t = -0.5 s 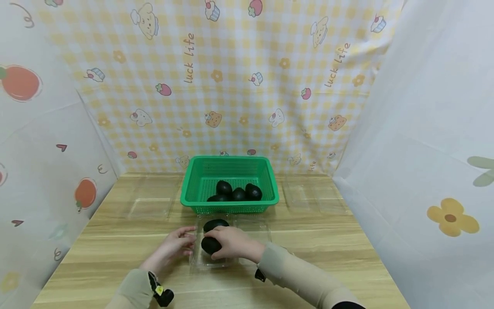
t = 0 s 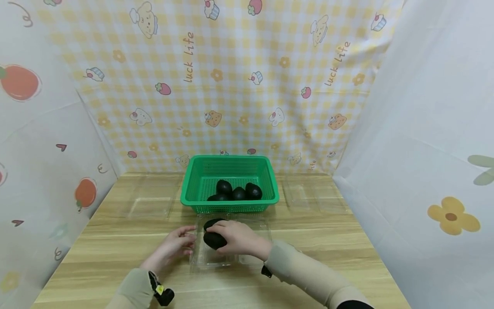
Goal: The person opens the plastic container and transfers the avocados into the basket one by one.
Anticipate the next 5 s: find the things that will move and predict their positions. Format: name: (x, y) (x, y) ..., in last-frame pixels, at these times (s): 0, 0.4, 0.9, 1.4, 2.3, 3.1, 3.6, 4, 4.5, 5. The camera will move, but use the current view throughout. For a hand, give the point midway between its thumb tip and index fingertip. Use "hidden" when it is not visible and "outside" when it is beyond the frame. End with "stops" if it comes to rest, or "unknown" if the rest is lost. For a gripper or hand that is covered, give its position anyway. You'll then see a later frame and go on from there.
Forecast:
dark avocado: (215, 240) (218, 235) (222, 226) (226, 215) (225, 201) (221, 189) (219, 181) (219, 177) (215, 174) (215, 174)
right hand: (208, 242) (211, 236) (215, 228) (219, 218) (219, 203) (214, 192) (213, 184) (212, 179) (208, 176) (207, 175)

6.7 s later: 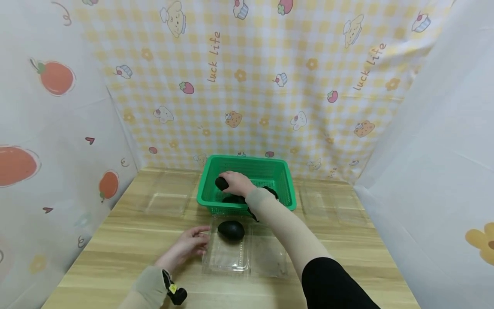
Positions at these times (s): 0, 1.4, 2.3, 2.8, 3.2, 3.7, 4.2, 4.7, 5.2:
right hand: (217, 184) (215, 188) (213, 190) (214, 191) (213, 192) (213, 191) (215, 189) (215, 199) (222, 221)

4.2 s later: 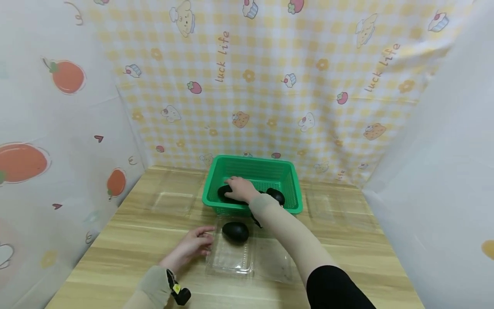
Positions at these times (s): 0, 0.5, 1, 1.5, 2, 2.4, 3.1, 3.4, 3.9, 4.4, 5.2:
dark avocado: (235, 232) (235, 232) (235, 232) (236, 232) (233, 233) (232, 235) (231, 241) (230, 241) (230, 242) (231, 239) (233, 234)
right hand: (221, 189) (221, 199) (227, 223) (228, 236) (225, 237) (224, 239) (224, 245) (223, 245) (224, 245) (224, 243) (227, 237)

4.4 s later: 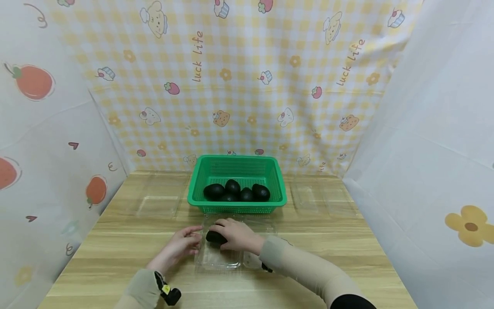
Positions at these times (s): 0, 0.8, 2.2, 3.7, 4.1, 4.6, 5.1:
dark avocado: (218, 237) (219, 232) (224, 226) (232, 211) (232, 208) (233, 202) (234, 195)
right hand: (211, 241) (213, 235) (218, 228) (226, 215) (227, 211) (227, 205) (229, 198)

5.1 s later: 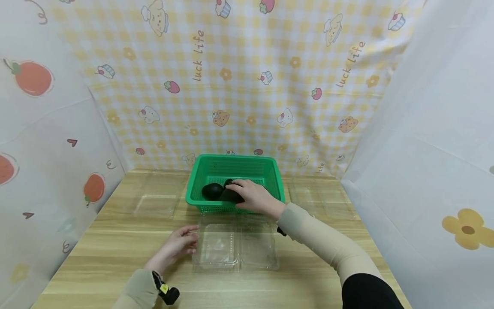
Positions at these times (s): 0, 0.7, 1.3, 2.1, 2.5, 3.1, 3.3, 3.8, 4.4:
dark avocado: (232, 195) (235, 185) (240, 177) stops
right hand: (228, 198) (231, 186) (235, 179) (235, 173) (238, 172) (240, 174) stops

